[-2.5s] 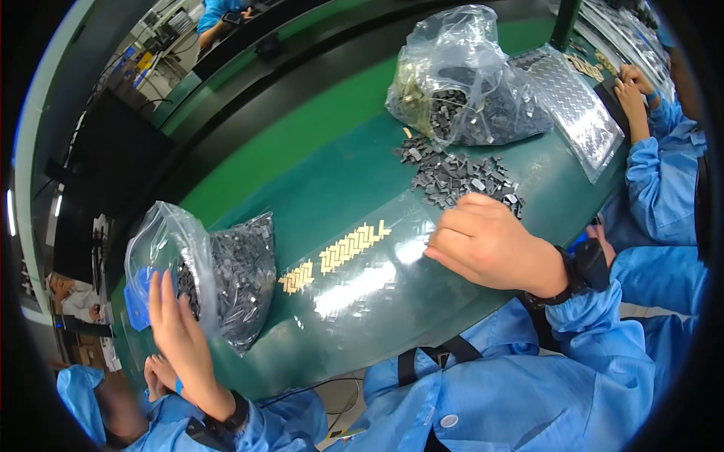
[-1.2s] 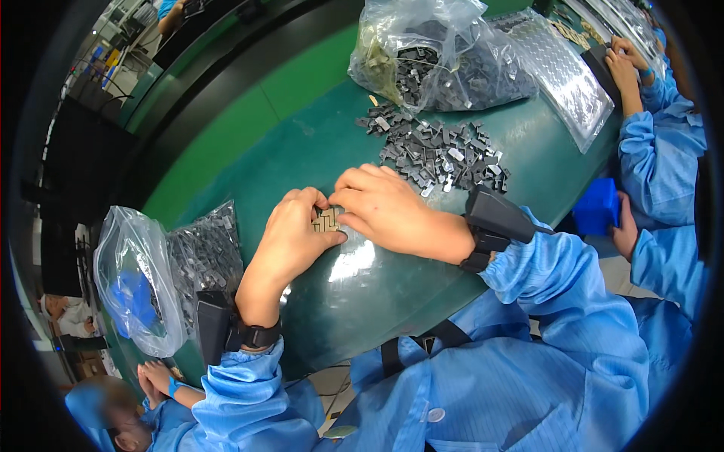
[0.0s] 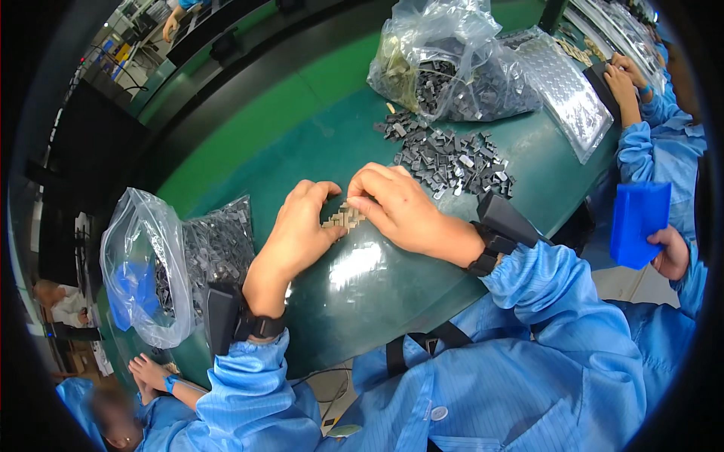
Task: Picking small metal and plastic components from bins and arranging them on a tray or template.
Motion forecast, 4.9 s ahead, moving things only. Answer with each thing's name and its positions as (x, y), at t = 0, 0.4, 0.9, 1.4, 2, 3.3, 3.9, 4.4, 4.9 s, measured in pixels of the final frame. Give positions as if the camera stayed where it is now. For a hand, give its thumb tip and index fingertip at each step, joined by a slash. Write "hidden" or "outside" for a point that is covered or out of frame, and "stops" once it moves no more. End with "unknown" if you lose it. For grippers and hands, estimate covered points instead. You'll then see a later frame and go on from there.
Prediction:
small yellow adhesive strip: hidden (373, 248) (394, 279) (403, 284) (415, 317) (386, 281) (429, 287) (434, 312) (438, 336)
left hand: (341, 231)/(335, 193) (371, 261)/(375, 247) (392, 290)/(395, 278) (401, 297)/(407, 288) (418, 322)/(421, 317) (377, 288)/(380, 282) (407, 292)/(411, 286) (397, 329)/(410, 322) (433, 355)/(443, 345)
right hand: (355, 204)/(360, 201) (385, 245)/(388, 238) (409, 289)/(410, 272) (437, 264)/(446, 259) (585, 227)/(587, 227) (402, 294)/(405, 275) (453, 278)/(454, 274) (591, 232)/(590, 226) (465, 325)/(451, 320)

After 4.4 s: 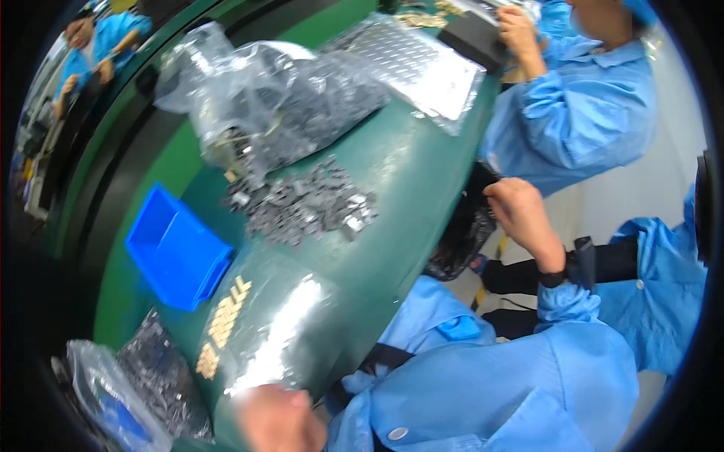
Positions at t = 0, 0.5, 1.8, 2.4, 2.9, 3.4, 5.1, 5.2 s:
small yellow adhesive strip: (331, 368) (346, 387) (301, 286) (285, 332) (306, 365) (304, 357) (305, 364) (303, 367)
small black plastic piece: hidden hidden (341, 238) (309, 351) (301, 362) (305, 364) stops
left hand: (301, 397)/(302, 392) (350, 404)/(354, 394) (292, 293)/(289, 279) (292, 369)/(290, 338) (307, 379)/(285, 356) (310, 375)/(293, 355) (303, 376)/(296, 364) (302, 379)/(294, 365)
right hand: (495, 201)/(491, 196) (357, 378)/(349, 371) (346, 275)/(340, 246) (312, 364)/(283, 332) (317, 359)/(310, 348) (315, 362)/(316, 357) (313, 363)/(315, 358) (310, 361)/(310, 352)

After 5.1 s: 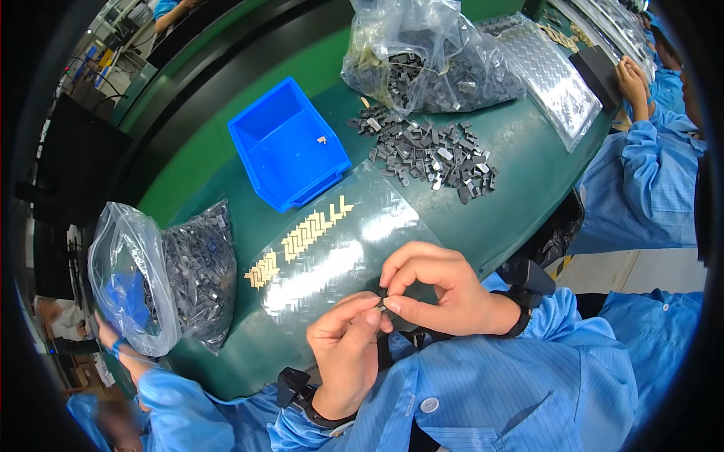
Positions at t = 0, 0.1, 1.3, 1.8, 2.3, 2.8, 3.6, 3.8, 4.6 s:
blue plastic bin: (288, 146) (288, 146) (288, 146) (288, 146) (545, 170) (547, 160) stops
clear plastic sheet of yellow stickers: (345, 249) (345, 249) (345, 249) (345, 249) (345, 249) (351, 249) (349, 272) (351, 274) (343, 295)
small black plastic piece: (381, 305) (379, 307) (384, 309) (206, 405) hidden hidden hidden hidden hidden
left hand: (371, 315)/(372, 300) (370, 318)/(370, 300) (363, 319)/(373, 301) (207, 401)/(198, 391) (142, 351)/(133, 344) (343, 235)/(314, 203) (335, 239)/(329, 182) (334, 239)/(326, 179) (333, 243)/(335, 182)
right hand: (392, 303)/(396, 299) (390, 300)/(394, 292) (381, 331)/(398, 301) (319, 213)/(298, 147) (574, 173)/(572, 142) (425, 226)/(418, 203) (341, 240)/(345, 226) (346, 234)/(349, 226) (341, 238)/(345, 232)

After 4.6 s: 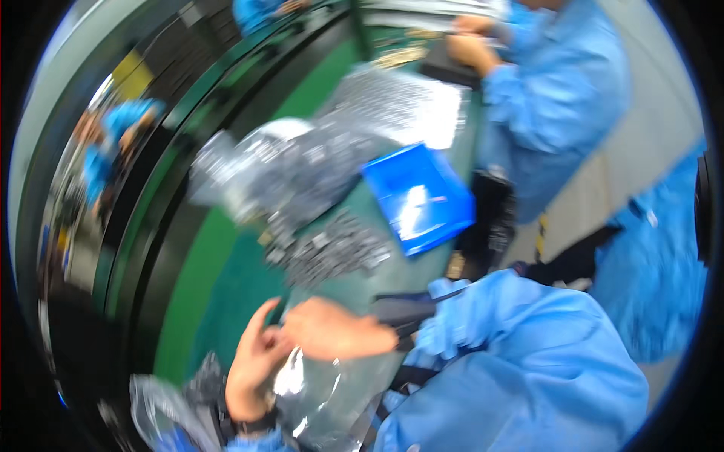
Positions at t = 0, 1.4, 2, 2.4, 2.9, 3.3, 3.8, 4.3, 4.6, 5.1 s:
clear plastic sheet of yellow stickers: (328, 379) (331, 363) (319, 362) stops
small yellow adhesive strip: hidden (284, 341) (310, 370) (334, 394) (359, 389) (361, 386) (363, 381) (366, 377) (372, 375) (370, 370)
left hand: (297, 346)/(278, 301) (293, 345)/(268, 306) (367, 407)/(375, 396) (334, 400)/(342, 394) (359, 395)/(362, 385) (364, 388)/(362, 381) (374, 377)/(373, 371) (371, 383)/(371, 372) (377, 379)/(376, 371) (367, 387)/(380, 383)
right hand: (304, 338)/(303, 333) (377, 326)/(378, 320) (386, 399)/(381, 395) (346, 350)/(333, 343) (365, 388)/(359, 381) (367, 388)/(365, 381) (381, 377)/(379, 373) (379, 378)/(376, 372) (381, 375)/(382, 367) (435, 183)/(438, 179)

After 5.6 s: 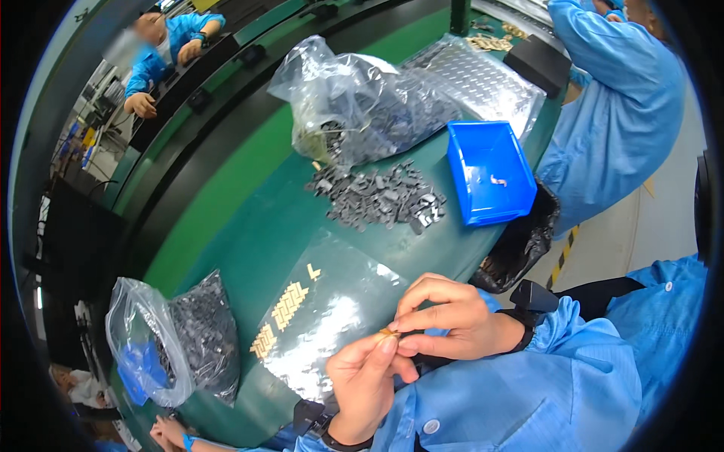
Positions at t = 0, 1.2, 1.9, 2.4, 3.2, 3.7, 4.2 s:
left hand: (385, 344)/(398, 336) (374, 348)/(377, 340) (368, 394)/(382, 389) (384, 351)/(389, 353) (314, 232)/(313, 224) (310, 216)/(313, 203) (352, 347)/(353, 315)
right hand: (407, 346)/(398, 326) (391, 345)/(385, 335) (500, 170)/(505, 166) (404, 337)/(398, 330) (372, 264)/(378, 263) (375, 264)/(378, 250) (355, 363)/(342, 338)

